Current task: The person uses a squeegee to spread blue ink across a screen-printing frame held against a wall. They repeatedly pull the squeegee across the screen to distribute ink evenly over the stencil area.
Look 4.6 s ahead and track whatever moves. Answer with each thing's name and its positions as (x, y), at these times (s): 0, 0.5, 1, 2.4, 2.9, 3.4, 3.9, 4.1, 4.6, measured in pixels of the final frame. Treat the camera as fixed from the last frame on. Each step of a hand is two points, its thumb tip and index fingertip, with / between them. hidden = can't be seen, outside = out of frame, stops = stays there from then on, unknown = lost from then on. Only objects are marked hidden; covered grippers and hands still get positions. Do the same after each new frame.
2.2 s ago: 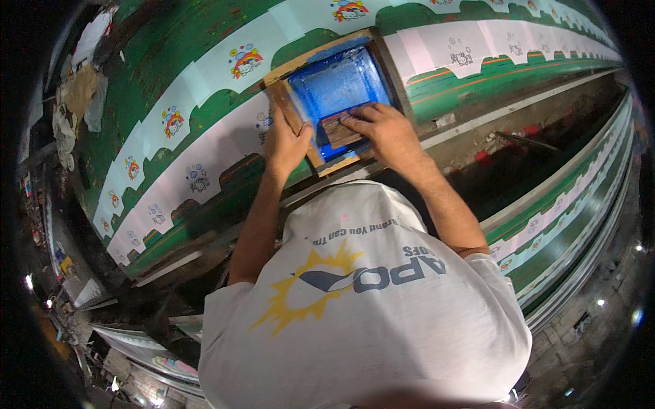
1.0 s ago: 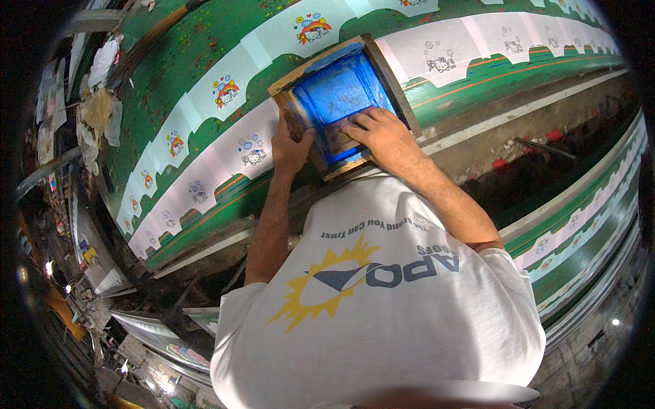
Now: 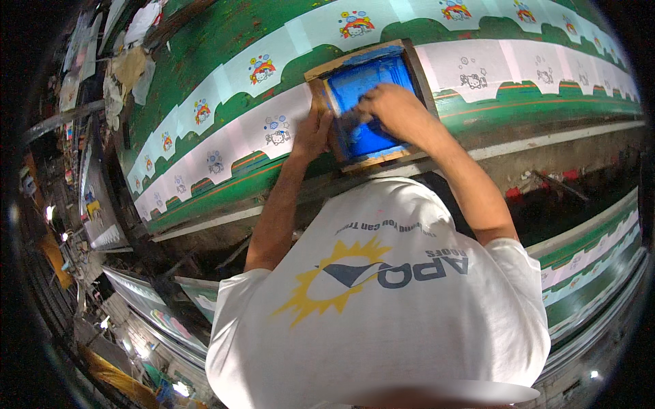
wooden screen-printing frame with blue ink: (369, 105) (378, 105) (381, 107) (400, 98) (465, 84) stops
wooden squeegee: (360, 116) (378, 79) (389, 118) (410, 122) (479, 106) (478, 104) (475, 96) (466, 56) (478, 94)
left hand: (333, 113)/(320, 96) (340, 113)/(326, 93) (345, 114)/(334, 95) (369, 113)/(335, 77) (436, 92)/(412, 56) (440, 91)/(417, 53) (440, 92)/(414, 56) (440, 92)/(414, 58) (440, 96)/(416, 62)
right hand: (382, 118)/(363, 111) (403, 82)/(377, 68) (408, 137)/(393, 114) (430, 141)/(412, 116) (494, 122)/(481, 99) (487, 125)/(482, 97) (486, 103)/(471, 87) (477, 59)/(464, 49) (494, 105)/(476, 88)

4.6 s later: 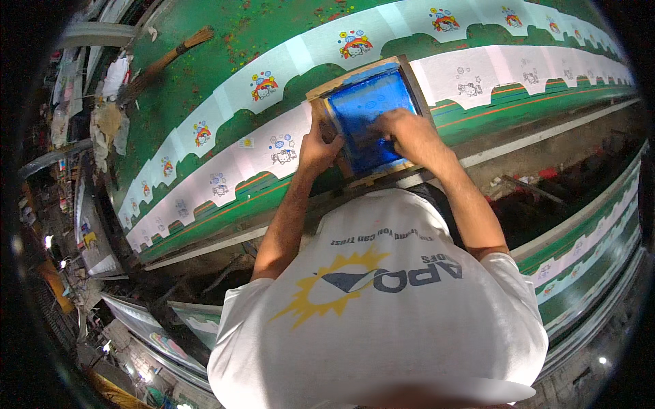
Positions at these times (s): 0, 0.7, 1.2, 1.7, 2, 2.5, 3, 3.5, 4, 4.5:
wooden screen-printing frame with blue ink: (372, 119) (378, 123) (424, 102) (451, 92) (449, 92) (456, 94) (459, 94) (459, 91) (511, 80) (506, 81)
wooden squeegee: (376, 131) (381, 142) (436, 126) (467, 115) (465, 118) (463, 104) (459, 68) (473, 114) (523, 103) (529, 102)
left hand: (343, 139)/(320, 108) (348, 137)/(320, 108) (396, 119)/(362, 80) (429, 105)/(401, 72) (427, 106)/(403, 76) (434, 105)/(404, 73) (437, 106)/(404, 79) (436, 110)/(405, 76) (495, 97)/(465, 58) (491, 93)/(467, 62)
right hand: (397, 138)/(373, 126) (408, 155)/(381, 135) (458, 135)/(439, 118) (477, 127)/(466, 110) (475, 129)/(463, 114) (478, 112)/(462, 99) (471, 71)/(456, 61) (489, 124)/(474, 107) (535, 115)/(525, 97) (536, 114)/(529, 97)

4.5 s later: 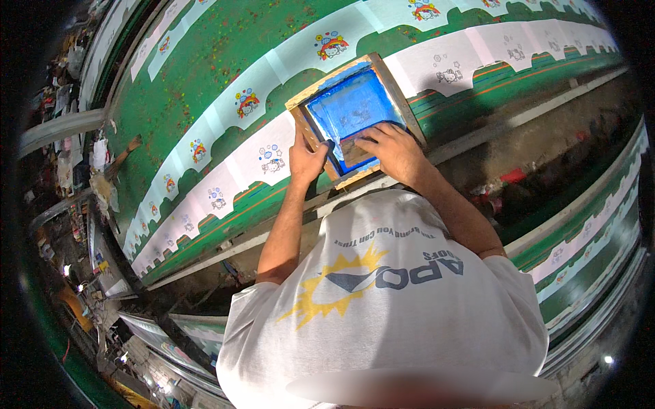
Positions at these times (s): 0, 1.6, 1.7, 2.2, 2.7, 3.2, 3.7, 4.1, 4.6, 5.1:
wooden screen-printing frame with blue ink: (355, 120) (360, 122) (358, 120) (411, 93) (435, 83) (433, 84) (438, 84) (441, 83) (444, 78) (500, 59)
wooden squeegee: (362, 147) (364, 143) (363, 143) (423, 116) (449, 103) (431, 63) (456, 98) (441, 72) (460, 97) (516, 79)
left hand: (327, 145)/(299, 120) (338, 147)/(304, 122) (337, 146)/(304, 121) (391, 119)/(345, 86) (411, 103)/(378, 74) (409, 106)/(379, 76) (416, 103)/(380, 73) (420, 102)/(382, 72) (424, 101)/(384, 68) (485, 77)/(451, 42)
right hand: (380, 156)/(360, 142) (385, 146)/(363, 133) (384, 148)/(362, 135) (441, 128)/(426, 111) (464, 116)/(447, 98) (450, 69)/(428, 59) (466, 98)/(449, 92) (455, 75)/(439, 65) (480, 105)/(462, 90) (530, 88)/(518, 73)

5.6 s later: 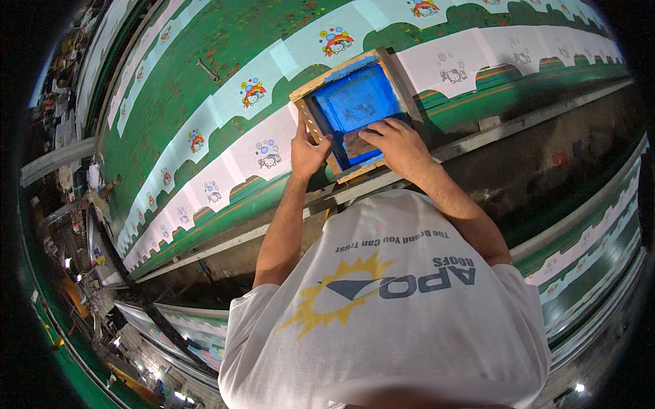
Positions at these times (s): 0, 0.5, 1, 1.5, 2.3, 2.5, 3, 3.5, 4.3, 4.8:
wooden screen-printing frame with blue ink: (357, 113) (355, 114) (359, 113) (363, 114) (441, 82) (438, 83) (438, 83) (442, 84) (445, 83) (458, 77)
wooden squeegee: (365, 140) (345, 101) (353, 102) (371, 138) (456, 108) (457, 108) (458, 110) (443, 75) (452, 85) (473, 100)
left hand: (329, 138)/(301, 110) (327, 137)/(304, 110) (331, 136)/(304, 106) (337, 137)/(304, 111) (416, 103)/(380, 67) (416, 101)/(380, 69) (413, 102)/(384, 71) (420, 100)/(384, 72) (424, 101)/(385, 70) (439, 98)/(400, 60)
right hand: (384, 148)/(363, 133) (361, 105)/(344, 96) (366, 109)/(350, 100) (389, 141)/(368, 129) (473, 115)/(457, 100) (476, 114)/(458, 99) (472, 113)/(457, 101) (460, 76)/(441, 69) (470, 90)/(451, 77) (492, 107)/(474, 92)

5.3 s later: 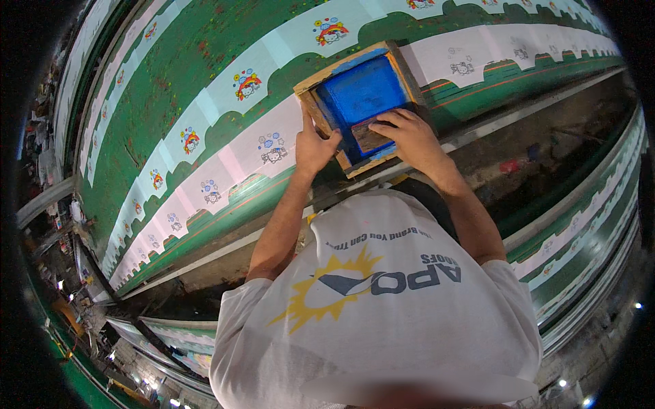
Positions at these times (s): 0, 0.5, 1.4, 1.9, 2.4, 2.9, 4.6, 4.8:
wooden screen-printing frame with blue ink: (361, 107) (359, 108) (367, 108) (367, 107) (423, 83) (441, 74) (449, 78) (465, 70)
wooden squeegee: (374, 134) (375, 138) (359, 91) (376, 131) (440, 106) (462, 95) (466, 98) (485, 92)
left hand: (337, 133)/(300, 101) (333, 131)/(304, 101) (341, 131)/(307, 102) (341, 131)/(305, 103) (402, 108)/(360, 73) (422, 92)/(389, 59) (430, 93)/(389, 65) (448, 88)/(411, 54)
right hand: (395, 139)/(373, 126) (390, 138)/(370, 127) (373, 98)/(356, 88) (395, 134)/(373, 122) (457, 115)/(440, 99) (473, 105)/(461, 89) (484, 104)/(467, 90) (500, 99)/(486, 84)

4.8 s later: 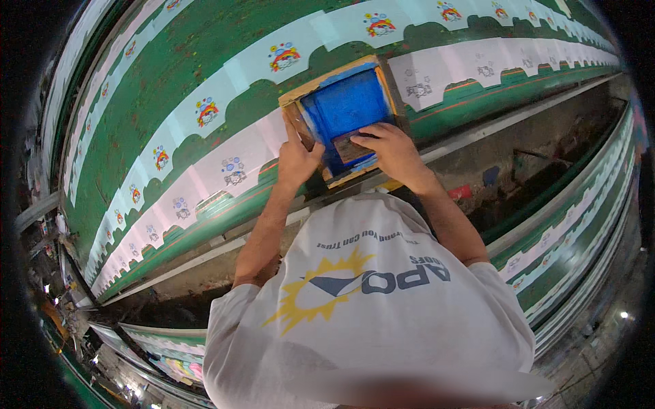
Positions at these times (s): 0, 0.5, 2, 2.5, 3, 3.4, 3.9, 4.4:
wooden screen-printing frame with blue ink: (344, 120) (403, 94) (410, 95) (408, 94) (464, 76) (466, 74) (464, 75) (472, 75)
wooden squeegee: (355, 146) (420, 116) (405, 73) (424, 113) (483, 95) (485, 92) (473, 75) (485, 96)
left hand: (320, 143)/(282, 114) (379, 109)/(346, 79) (387, 112)/(350, 84) (385, 111)/(348, 82) (447, 92)/(415, 61) (451, 86)/(425, 56) (449, 85)/(426, 56) (456, 84)/(429, 54)
right hand: (378, 150)/(357, 137) (436, 123)/(420, 109) (419, 80)/(404, 67) (442, 120)/(423, 106) (495, 104)/(484, 89) (495, 100)/(485, 86) (484, 81)/(473, 70) (493, 99)/(481, 87)

